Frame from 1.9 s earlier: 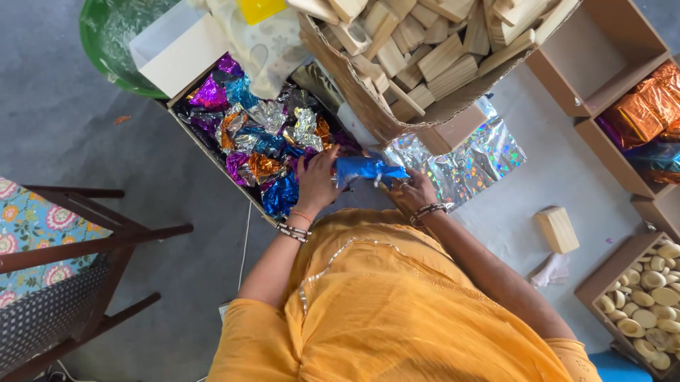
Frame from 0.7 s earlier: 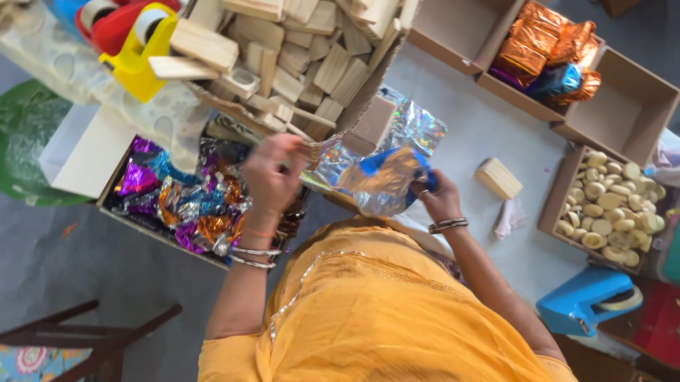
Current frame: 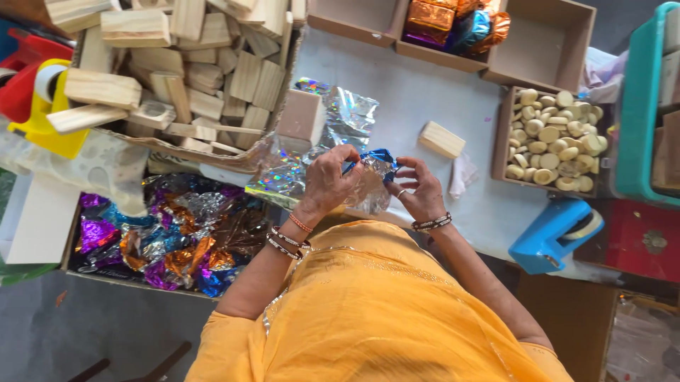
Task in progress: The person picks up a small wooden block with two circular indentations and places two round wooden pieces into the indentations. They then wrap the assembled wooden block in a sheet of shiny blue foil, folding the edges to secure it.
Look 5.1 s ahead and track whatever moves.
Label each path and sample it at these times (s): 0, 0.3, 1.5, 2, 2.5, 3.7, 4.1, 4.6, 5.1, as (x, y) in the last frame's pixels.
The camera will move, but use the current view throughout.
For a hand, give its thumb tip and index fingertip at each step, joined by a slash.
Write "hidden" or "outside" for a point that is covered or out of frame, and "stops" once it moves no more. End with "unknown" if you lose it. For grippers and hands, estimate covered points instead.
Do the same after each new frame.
shiny blue foil sheet: (372, 178) (400, 180) (424, 178) (419, 161) (416, 156) (432, 131) (420, 143) (424, 145) (412, 146)
left hand: (361, 163)/(356, 160) (392, 160)/(386, 156) (412, 145)/(412, 146) (390, 128)/(391, 135) (369, 100)/(393, 96) (366, 104)/(369, 102) (365, 102)/(378, 104) (375, 117)/(378, 100) (377, 116)/(379, 110)
right hand: (386, 185)/(397, 160) (418, 176)/(425, 159) (464, 160)/(464, 149) (455, 150)/(456, 145) (465, 146)/(464, 140) (445, 153)/(447, 142) (435, 160)/(432, 157) (441, 161)/(436, 152) (438, 159)/(445, 144)

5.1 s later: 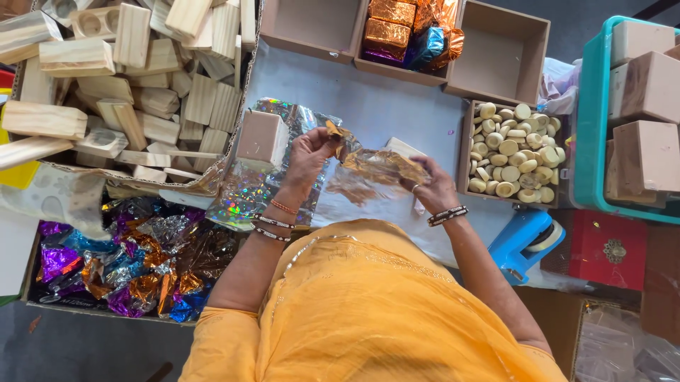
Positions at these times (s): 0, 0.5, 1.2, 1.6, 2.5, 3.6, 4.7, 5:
shiny blue foil sheet: (374, 168) (397, 156) (402, 170) (397, 194) (378, 174) (373, 163) stops
small wooden block: (403, 149) (403, 149) (403, 149) (403, 149) (403, 149) (403, 149) (427, 153) (431, 153)
left hand: (337, 140)/(339, 134) (393, 184)/(380, 153) (404, 187)/(394, 168) (406, 182)/(395, 183) (346, 145)/(350, 143) (349, 177)/(333, 151) (363, 199)/(371, 177) (362, 202)/(372, 177)
right hand: (401, 180)/(408, 164) (395, 162)/(393, 155) (397, 171)/(397, 165) (400, 170)/(403, 167) (422, 157)/(421, 157) (396, 184)/(395, 179) (422, 180)/(425, 155) (419, 178)/(430, 156)

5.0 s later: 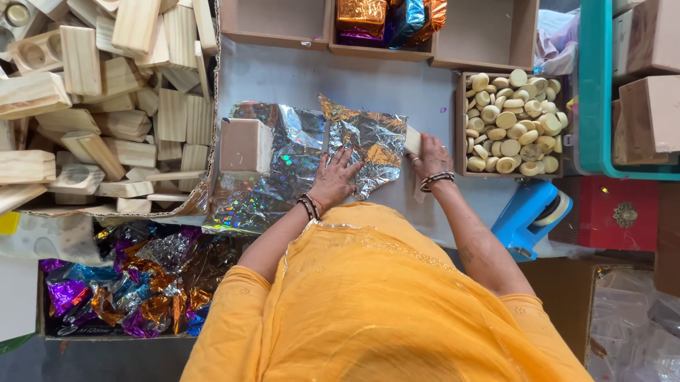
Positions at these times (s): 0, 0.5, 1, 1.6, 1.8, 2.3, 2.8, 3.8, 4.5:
shiny blue foil sheet: (363, 144) (365, 147) (366, 151) (367, 161) (368, 161) (368, 161) (366, 157) (370, 142) (365, 160)
small wooden block: (413, 141) (404, 123) (366, 151) (366, 153) (368, 150) (370, 142) (365, 142) (371, 138) (360, 147)
left hand: (355, 189)/(362, 162) (354, 186)/(366, 166) (351, 188)/(354, 178) (351, 176)/(354, 164) (353, 168)/(358, 148) (353, 154)/(355, 124) (360, 201)/(365, 176) (369, 157)/(370, 155) (352, 186)/(355, 185)
right hand: (413, 157)/(422, 133) (406, 142)/(425, 115) (379, 165)/(387, 136) (382, 141)/(382, 155) (385, 137)/(385, 149) (379, 150)/(388, 132) (382, 150)/(379, 133) (391, 138)/(390, 132) (377, 163)/(365, 135)

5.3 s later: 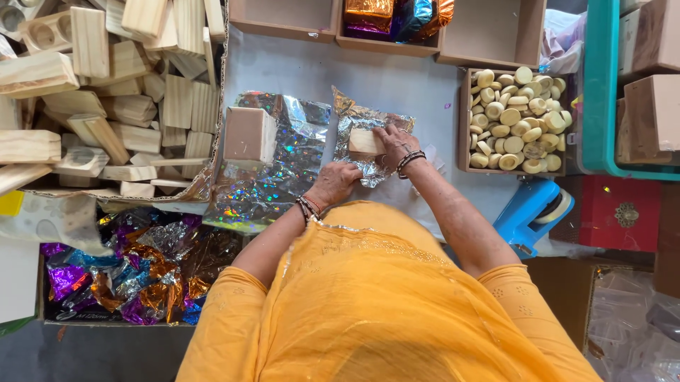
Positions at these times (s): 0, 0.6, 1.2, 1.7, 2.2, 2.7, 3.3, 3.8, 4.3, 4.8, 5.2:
shiny blue foil sheet: (367, 155) (373, 137) (375, 138) (376, 138) (372, 139) (373, 147) (372, 148) (366, 146) stops
left hand: (357, 180)/(359, 179) (366, 154)/(366, 150) (371, 138)/(367, 134) (368, 143)/(374, 139) (365, 152)/(370, 153) (367, 150)/(375, 119) (366, 150)/(360, 145) (342, 147)/(347, 131) (363, 152)/(367, 146) stops
right hand: (379, 161)/(375, 128) (383, 141)/(383, 135) (378, 153)/(383, 134) (383, 145)/(384, 136) (379, 125)/(382, 110) (382, 131)/(377, 130) (383, 158)/(376, 150) (385, 159)/(374, 146) (384, 170)/(377, 153) (383, 160)/(379, 142) (382, 155)/(374, 133)

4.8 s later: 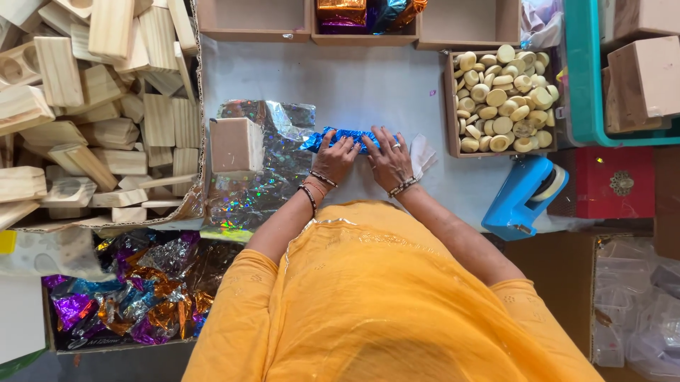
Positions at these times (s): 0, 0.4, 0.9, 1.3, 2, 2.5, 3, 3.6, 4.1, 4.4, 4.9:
right hand: (373, 158)/(367, 140) (372, 152)/(361, 131) (386, 155)/(372, 138) (444, 192)/(445, 188) (537, 227)/(538, 229) (539, 232)/(534, 236) (516, 244)/(513, 245) (389, 148)/(389, 154) (369, 138)/(381, 139) (369, 139)/(388, 139) (371, 144)/(387, 143)

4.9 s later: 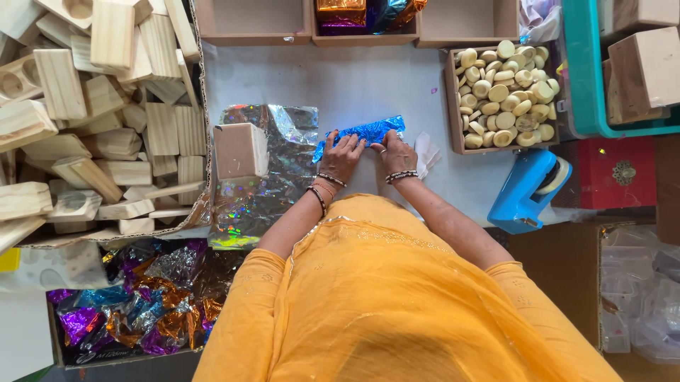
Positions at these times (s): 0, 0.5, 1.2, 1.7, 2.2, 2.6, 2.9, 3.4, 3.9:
shiny blue foil sheet: (361, 133) (363, 133) (361, 133) (379, 131) (381, 129) (382, 130) stops
left hand: (357, 148)/(362, 138) (357, 148)/(362, 137) (349, 152)/(347, 119) (372, 147)/(355, 116) (360, 146)/(361, 116) (378, 133)/(380, 122) (380, 133)/(377, 114) (379, 136)/(379, 123) (382, 134)/(381, 111)
right hand: (372, 143)/(388, 141) (395, 145)/(401, 147) (377, 152)/(378, 157) (373, 156)/(372, 133) (394, 145)/(394, 119) (385, 143)/(388, 119) stops

